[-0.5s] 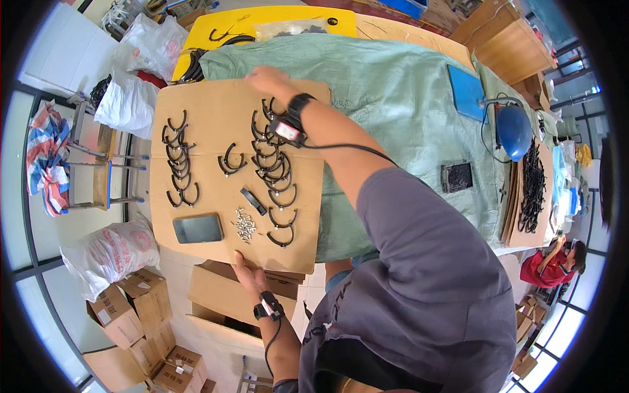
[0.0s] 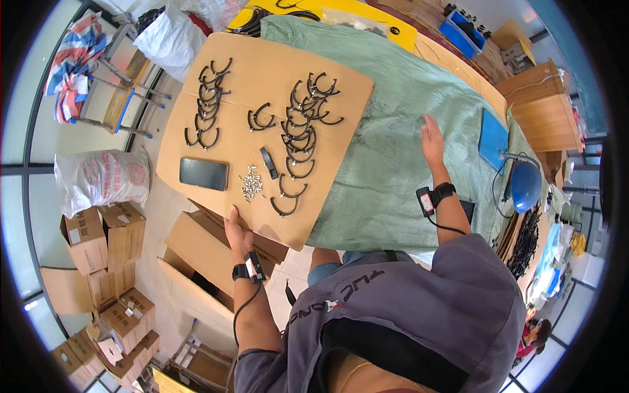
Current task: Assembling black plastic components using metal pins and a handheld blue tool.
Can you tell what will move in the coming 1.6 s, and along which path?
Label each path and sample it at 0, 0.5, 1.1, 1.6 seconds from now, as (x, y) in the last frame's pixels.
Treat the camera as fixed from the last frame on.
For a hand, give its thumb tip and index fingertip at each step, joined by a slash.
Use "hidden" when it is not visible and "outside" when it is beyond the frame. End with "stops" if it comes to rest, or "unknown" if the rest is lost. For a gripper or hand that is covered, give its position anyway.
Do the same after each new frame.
left hand: (233, 206)/(231, 199) (232, 207)/(237, 202) (239, 217)/(242, 218) (244, 211)/(244, 212)
right hand: (422, 123)/(424, 113) (382, 105)/(392, 88) (381, 95)/(393, 80) unknown

